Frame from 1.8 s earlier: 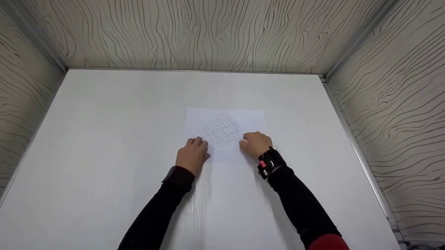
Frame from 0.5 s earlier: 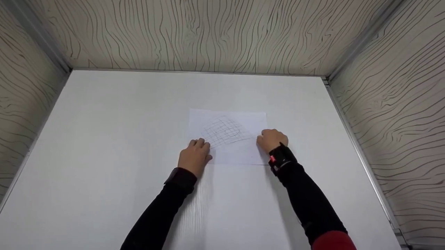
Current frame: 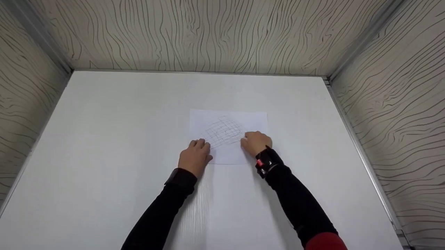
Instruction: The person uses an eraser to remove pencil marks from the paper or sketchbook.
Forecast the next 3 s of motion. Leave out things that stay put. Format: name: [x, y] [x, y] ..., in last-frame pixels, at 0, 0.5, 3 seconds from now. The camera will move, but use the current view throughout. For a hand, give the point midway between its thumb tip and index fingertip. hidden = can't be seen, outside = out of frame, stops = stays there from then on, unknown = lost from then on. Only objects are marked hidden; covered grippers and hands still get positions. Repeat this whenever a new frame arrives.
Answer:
white paper with pencil marks: [229, 137] [230, 137] [239, 136]
small white eraser: [245, 138] hidden [229, 143]

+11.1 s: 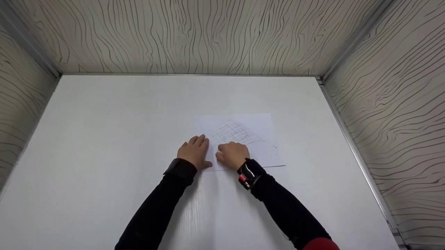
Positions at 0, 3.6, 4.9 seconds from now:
white paper with pencil marks: [238, 140] [230, 142] [229, 141]
small white eraser: [220, 151] [256, 137] [254, 137]
right hand: [229, 159] [260, 147] [259, 147]

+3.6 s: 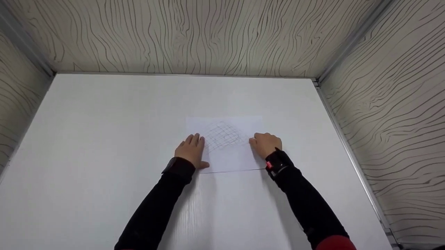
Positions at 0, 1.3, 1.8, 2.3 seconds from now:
small white eraser: [253, 138] [251, 137] [244, 140] [235, 142]
right hand: [257, 148] [255, 148] [250, 149] [243, 152]

